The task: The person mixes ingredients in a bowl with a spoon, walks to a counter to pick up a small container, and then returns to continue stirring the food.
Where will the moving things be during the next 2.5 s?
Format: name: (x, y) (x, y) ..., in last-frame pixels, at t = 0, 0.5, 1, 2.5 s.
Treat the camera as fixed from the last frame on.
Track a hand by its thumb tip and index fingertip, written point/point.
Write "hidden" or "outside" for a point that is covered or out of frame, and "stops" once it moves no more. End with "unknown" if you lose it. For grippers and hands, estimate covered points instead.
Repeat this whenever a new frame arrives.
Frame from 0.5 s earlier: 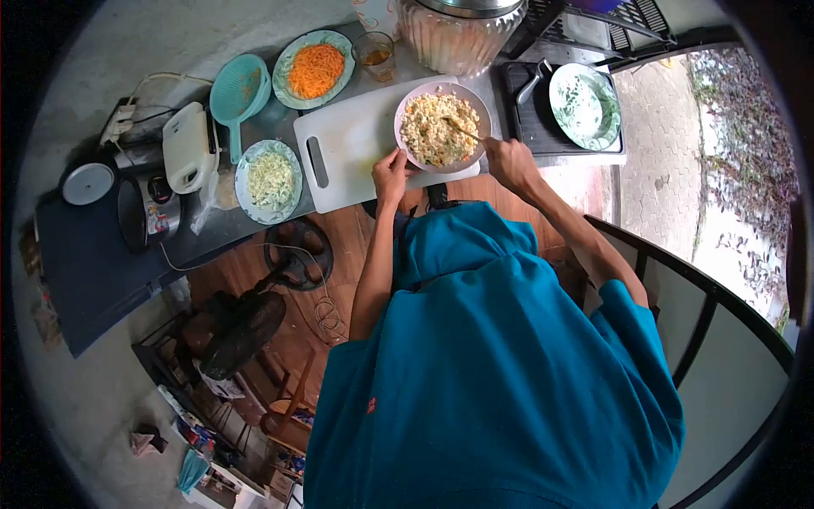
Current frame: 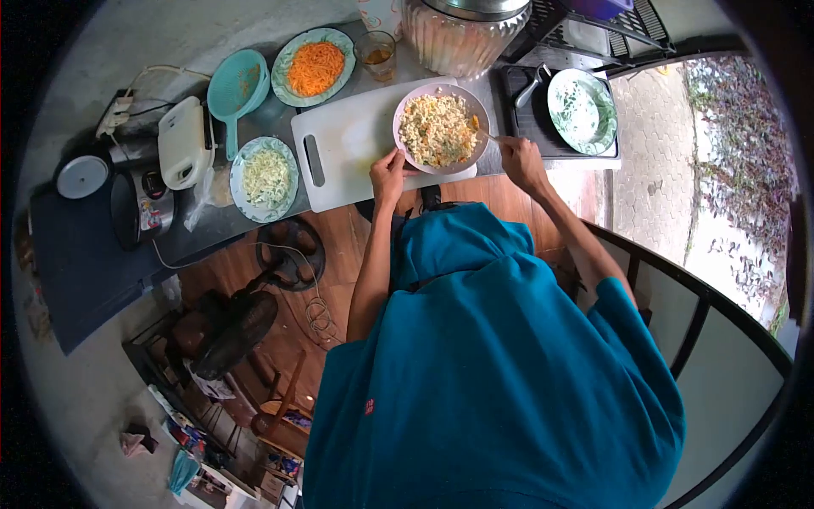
metal spoon: (487, 134) (461, 130) (484, 140) (462, 137)
right hand: (506, 144)/(499, 140) (485, 144)/(480, 141) (500, 153)/(494, 152) (480, 146)/(482, 150)

